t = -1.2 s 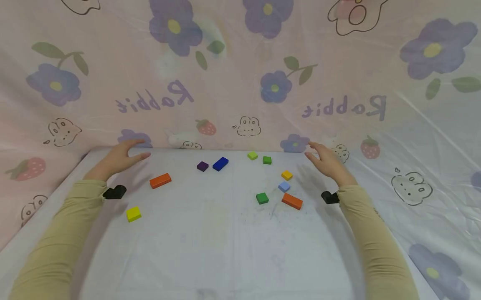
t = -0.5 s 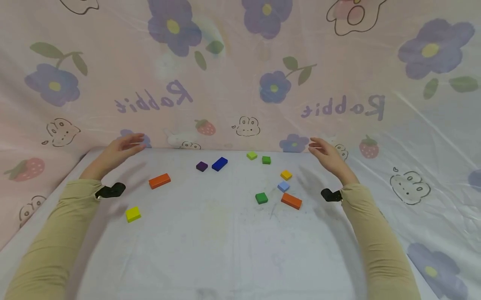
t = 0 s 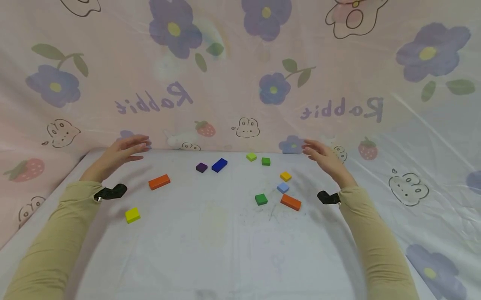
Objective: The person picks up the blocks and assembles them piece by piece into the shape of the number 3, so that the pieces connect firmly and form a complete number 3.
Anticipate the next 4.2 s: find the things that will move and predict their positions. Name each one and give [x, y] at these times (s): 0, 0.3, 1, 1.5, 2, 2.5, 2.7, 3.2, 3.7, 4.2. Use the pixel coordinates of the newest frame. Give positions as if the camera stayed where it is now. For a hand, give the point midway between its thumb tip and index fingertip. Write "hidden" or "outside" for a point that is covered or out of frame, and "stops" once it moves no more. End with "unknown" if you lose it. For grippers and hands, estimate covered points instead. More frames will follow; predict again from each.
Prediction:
left hand: [146, 143] [147, 146] [151, 161] [156, 169] [158, 174] [159, 177] [159, 179] [160, 183] stops
right hand: [308, 145] [304, 147] [290, 158] [279, 170] [270, 180] [266, 189] [265, 191] [262, 197] stops

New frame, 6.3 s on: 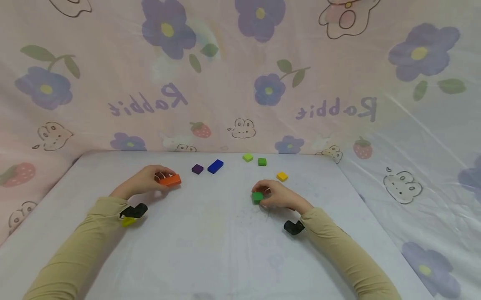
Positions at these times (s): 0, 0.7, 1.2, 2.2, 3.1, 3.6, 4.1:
long orange block: [170, 181] [196, 185] [210, 189] [217, 191] stops
dark green square block: [257, 197] [254, 193] [247, 190] [236, 188] [233, 192] stops
left hand: [172, 184] [197, 187] [212, 190] [219, 193] stops
right hand: [258, 199] [254, 195] [247, 192] [236, 189] [233, 194] stops

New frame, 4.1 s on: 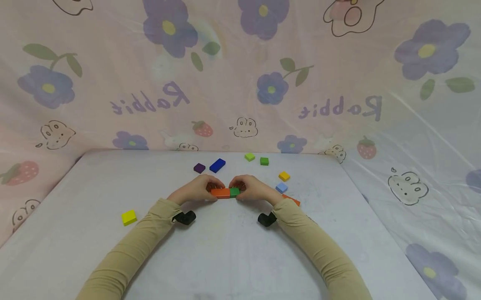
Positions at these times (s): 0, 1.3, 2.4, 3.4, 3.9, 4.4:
right hand: [235, 194] [234, 194] [241, 185] [265, 175] [278, 180] [286, 185]

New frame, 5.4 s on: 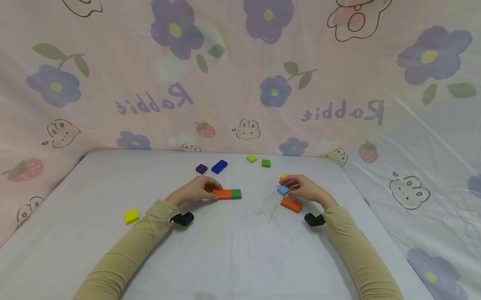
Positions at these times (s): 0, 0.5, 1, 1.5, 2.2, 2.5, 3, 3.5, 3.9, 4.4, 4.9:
light blue square block: [283, 190] [283, 190] [283, 190] [283, 190] [276, 180] [270, 177] [258, 177] [247, 178] [243, 179] [240, 182] [240, 184]
right hand: [287, 190] [286, 191] [286, 191] [286, 191] [279, 182] [273, 179] [260, 179] [249, 180] [245, 181] [242, 184] [242, 186]

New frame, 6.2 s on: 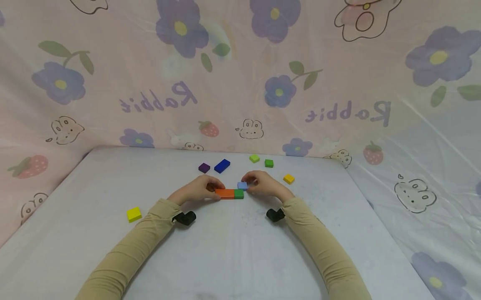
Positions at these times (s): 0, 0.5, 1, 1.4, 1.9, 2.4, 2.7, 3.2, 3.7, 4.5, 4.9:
right hand: [246, 187] [246, 187] [249, 183] [258, 180] [275, 174] [288, 172] [292, 172] [293, 175] [293, 178] stops

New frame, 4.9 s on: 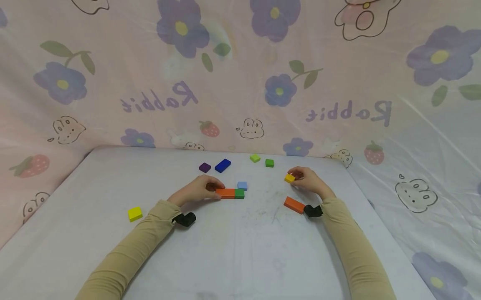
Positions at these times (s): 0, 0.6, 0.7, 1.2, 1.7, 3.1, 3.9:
golden yellow square block: [289, 178] [291, 179] [291, 180] [291, 179] [284, 179] [256, 192] [249, 202]
right hand: [293, 179] [294, 180] [294, 180] [295, 179] [287, 180] [258, 193] [251, 203]

